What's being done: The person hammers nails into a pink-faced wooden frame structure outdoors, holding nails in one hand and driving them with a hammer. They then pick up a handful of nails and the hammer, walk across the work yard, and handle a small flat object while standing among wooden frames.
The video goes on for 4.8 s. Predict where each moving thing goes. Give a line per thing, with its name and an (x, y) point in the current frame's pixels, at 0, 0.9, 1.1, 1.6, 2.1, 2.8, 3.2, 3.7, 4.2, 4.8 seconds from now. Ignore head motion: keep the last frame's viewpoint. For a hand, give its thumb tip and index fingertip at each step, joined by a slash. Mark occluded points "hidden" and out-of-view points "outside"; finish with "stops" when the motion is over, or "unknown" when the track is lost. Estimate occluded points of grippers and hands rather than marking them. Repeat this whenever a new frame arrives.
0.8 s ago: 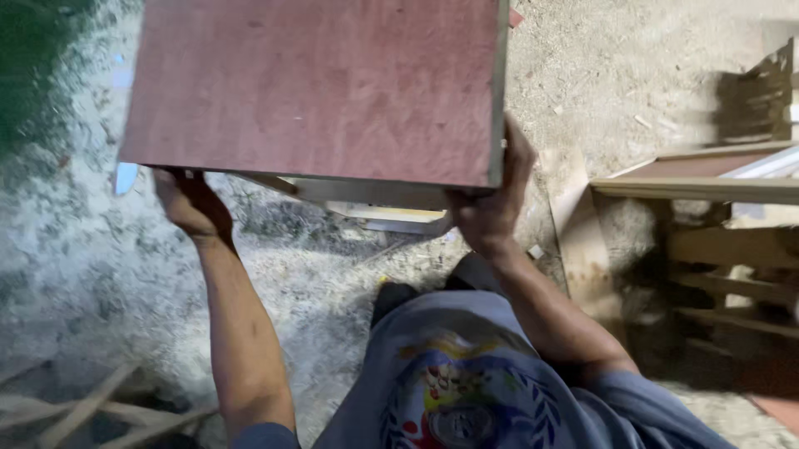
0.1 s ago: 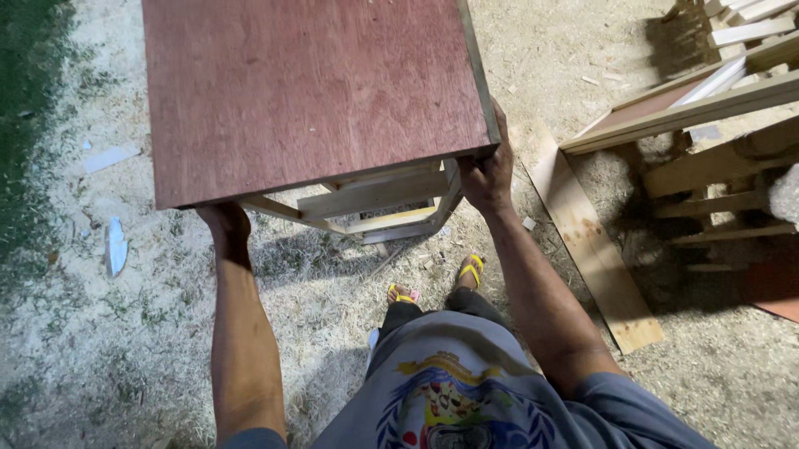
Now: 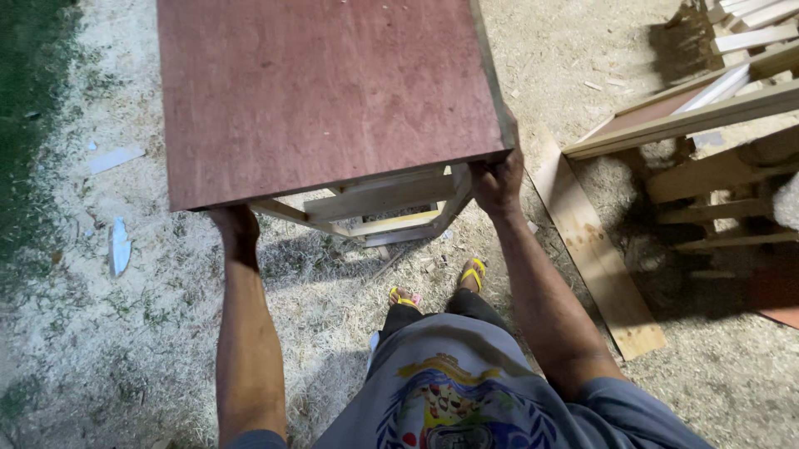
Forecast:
pink-topped wooden cabinet frame: (332, 97) (305, 84) (281, 86) stops
left hand: (208, 173)/(210, 153) (356, 210)/(306, 210) (479, 238)/(480, 231) (668, 182)/(669, 174) (732, 110)/(734, 104) outside outside (465, 42)/(457, 43) (538, 223)/(538, 231) (646, 185)/(646, 193)
right hand: (467, 144)/(490, 106) (444, 156)/(479, 107) (482, 181)/(507, 125) (754, 174)/(760, 164) (790, 106)/(794, 100) outside outside outside (499, 164)/(493, 175) (612, 178)/(619, 188)

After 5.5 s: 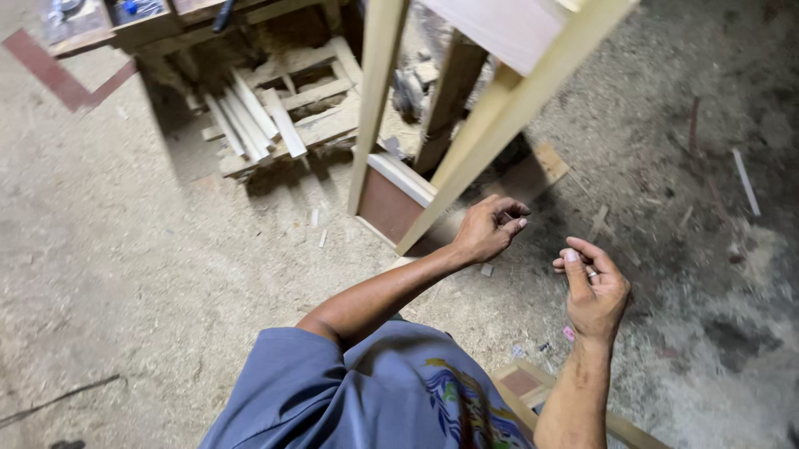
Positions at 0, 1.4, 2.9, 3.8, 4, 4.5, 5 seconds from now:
flat steel blade with black handle: hidden hidden outside (290, 273) (296, 337) (504, 419) (733, 438)
left hand: (521, 223)/(522, 213) (73, 104)/(73, 98) outside (296, 233)/(299, 239) (326, 339)/(333, 344) (539, 430)/(551, 435) (778, 445)/(771, 442)
right hand: (568, 253)/(570, 240) (78, 72)/(75, 66) outside (270, 264)/(284, 272) (287, 327)/(300, 344) (493, 398)/(504, 427) (716, 422)/(719, 443)

